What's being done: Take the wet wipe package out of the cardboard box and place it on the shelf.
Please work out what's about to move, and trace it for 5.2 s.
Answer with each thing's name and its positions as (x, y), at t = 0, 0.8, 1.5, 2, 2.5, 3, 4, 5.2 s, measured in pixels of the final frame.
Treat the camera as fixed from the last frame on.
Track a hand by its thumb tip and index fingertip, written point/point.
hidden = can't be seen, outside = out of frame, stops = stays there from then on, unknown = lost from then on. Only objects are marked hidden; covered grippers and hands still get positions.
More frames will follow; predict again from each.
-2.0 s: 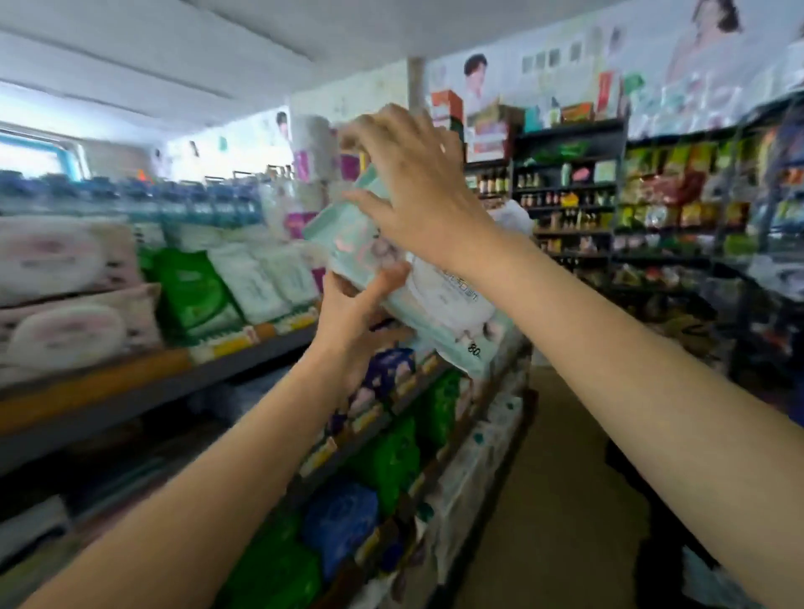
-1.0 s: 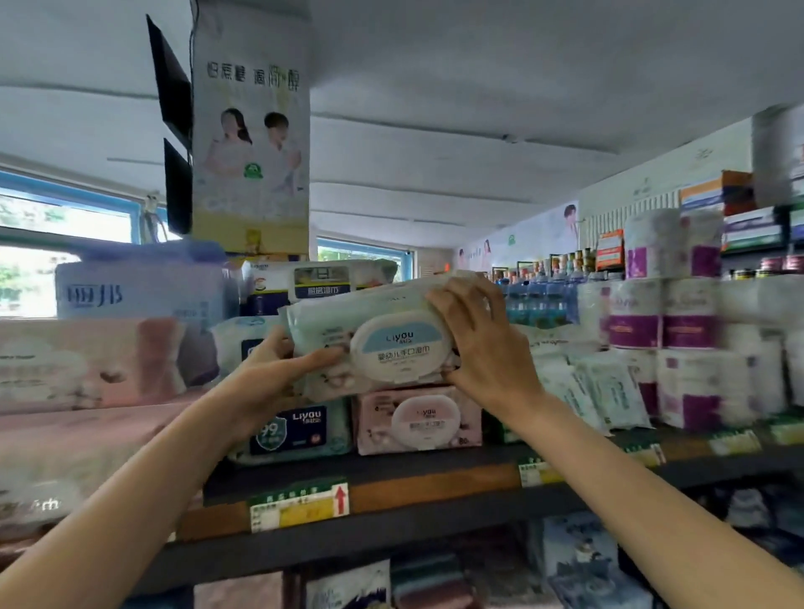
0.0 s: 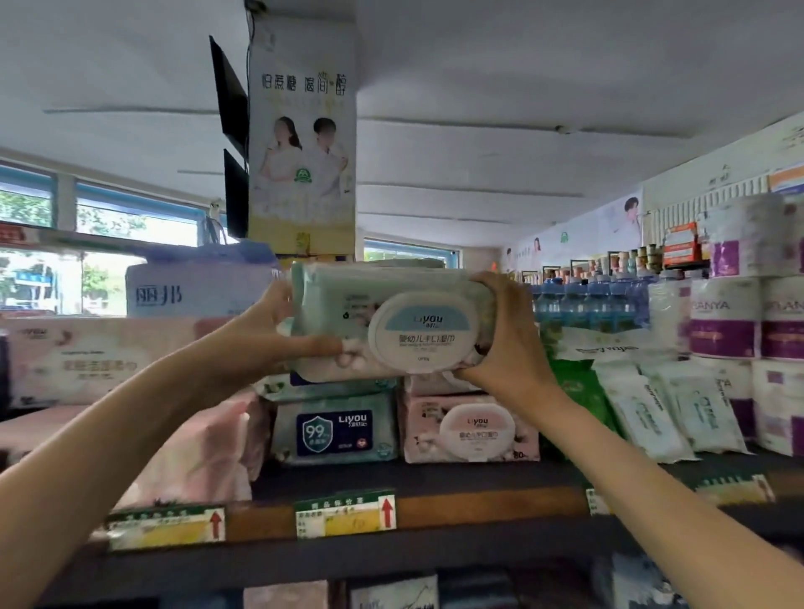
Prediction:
mint green wipes pack with oval lid: (392, 323) (344, 444) hidden hidden hidden hidden (341, 455) (341, 455)
teal 99% wipes pack with navy lid: hidden hidden hidden hidden hidden hidden outside (325, 377)
left hand: (351, 360)/(335, 293) (345, 411)/(352, 385) unknown
right hand: (429, 359)/(468, 274) (413, 417)/(417, 399) unknown

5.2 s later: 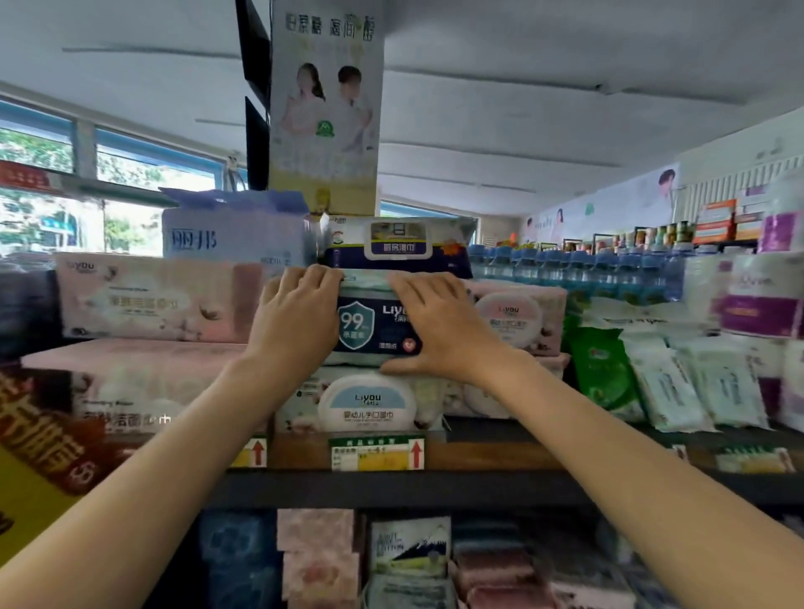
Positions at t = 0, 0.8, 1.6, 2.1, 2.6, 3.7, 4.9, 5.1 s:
teal 99% wipes pack with navy lid: (373, 320) hidden hidden hidden hidden (441, 332) stops
pink wipes pack with oval lid: hidden hidden hidden hidden hidden outside (570, 358) (555, 377)

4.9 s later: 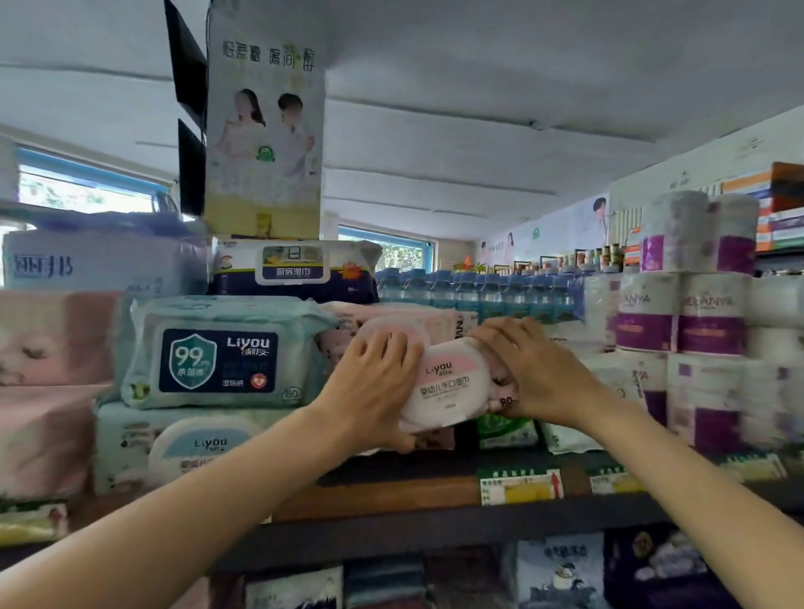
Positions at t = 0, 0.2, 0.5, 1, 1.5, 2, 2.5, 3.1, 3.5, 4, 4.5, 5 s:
pink wipes pack with oval lid: (433, 383) (418, 404) (405, 421) (405, 438) stops
pink wipes pack with oval lid: hidden hidden hidden hidden hidden hidden hidden hidden hidden outside (441, 290) (418, 348)
left hand: (410, 459)/(398, 364) (386, 454)/(395, 361) (362, 451)/(386, 369) (396, 418)/(413, 392) unknown
right hand: (481, 407)/(465, 323) (463, 435)/(448, 343) (451, 443)/(427, 367) (500, 424)/(483, 373) unknown

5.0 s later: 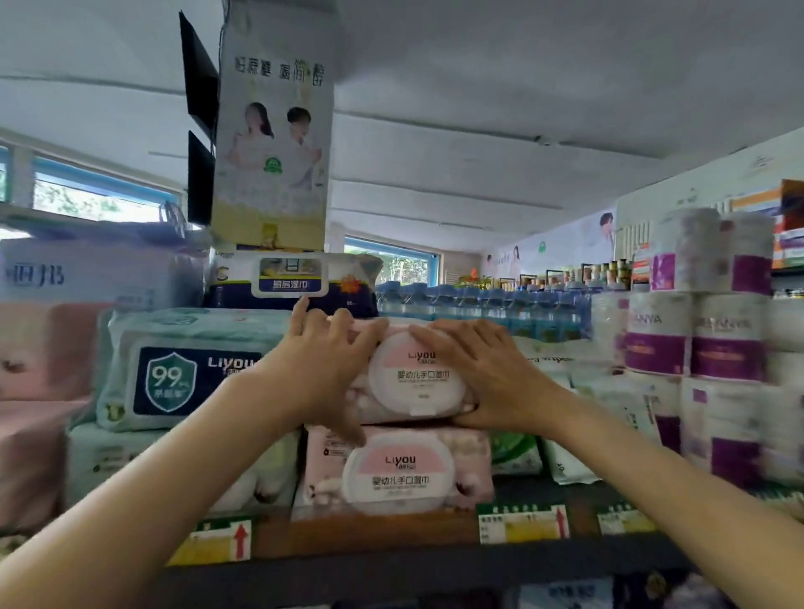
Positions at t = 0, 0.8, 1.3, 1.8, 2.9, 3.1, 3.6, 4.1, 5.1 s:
teal 99% wipes pack with navy lid: (195, 370) (195, 370) (206, 371) (226, 364) stops
left hand: (372, 428)/(387, 309) (232, 429)/(250, 299) (164, 419)/(188, 303) (292, 314)/(303, 282) (506, 379)/(513, 357) outside unknown
right hand: (430, 419)/(413, 322) (360, 399)/(371, 312) (262, 402)/(244, 309) (347, 297)/(350, 285) (562, 372)/(560, 377) outside unknown

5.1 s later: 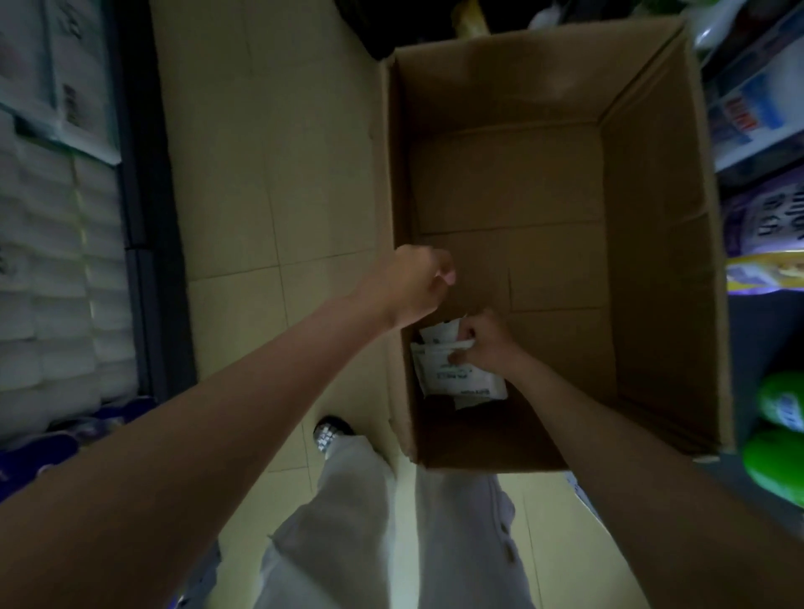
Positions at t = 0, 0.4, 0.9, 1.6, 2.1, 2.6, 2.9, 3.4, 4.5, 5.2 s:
small white baby wipes packet: (455, 345) (344, 199) hidden hidden hidden hidden hidden hidden hidden hidden
small white baby wipes packet: (457, 370) (369, 98) hidden hidden hidden hidden hidden hidden hidden hidden
left hand: (443, 271)/(452, 273) (314, 89)/(299, 4) unknown
right hand: (450, 360)/(463, 345) (387, 50)/(447, 3) unknown

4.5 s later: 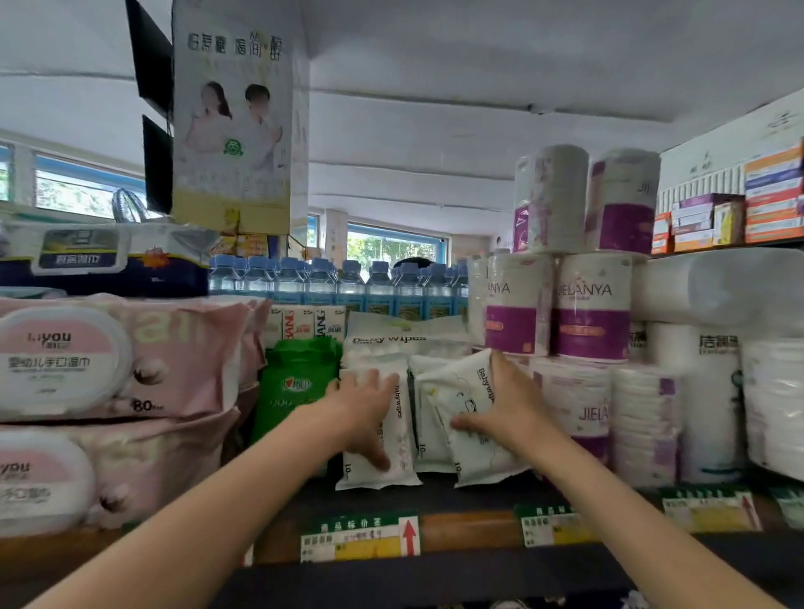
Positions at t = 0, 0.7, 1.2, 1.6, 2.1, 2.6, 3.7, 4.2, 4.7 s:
small white baby wipes packet: (475, 418) (474, 419) (445, 419) (445, 419) (452, 420) (443, 417) (445, 414) (451, 413) (452, 411)
left hand: (390, 463)/(400, 367) (381, 442)/(407, 351) (332, 369)/(342, 341) (359, 423)/(360, 354) (371, 422)/(373, 336) (395, 437)/(398, 349) (357, 443)/(403, 351) (426, 443)/(427, 347) (422, 431)/(432, 345)
right hand: (443, 422)/(471, 365) (450, 402)/(475, 316) (356, 418)/(360, 364) (358, 445)/(352, 358) (398, 422)/(386, 335) (456, 450)/(414, 354) (463, 463)/(420, 358) (471, 452)/(426, 357) (464, 450)/(434, 344)

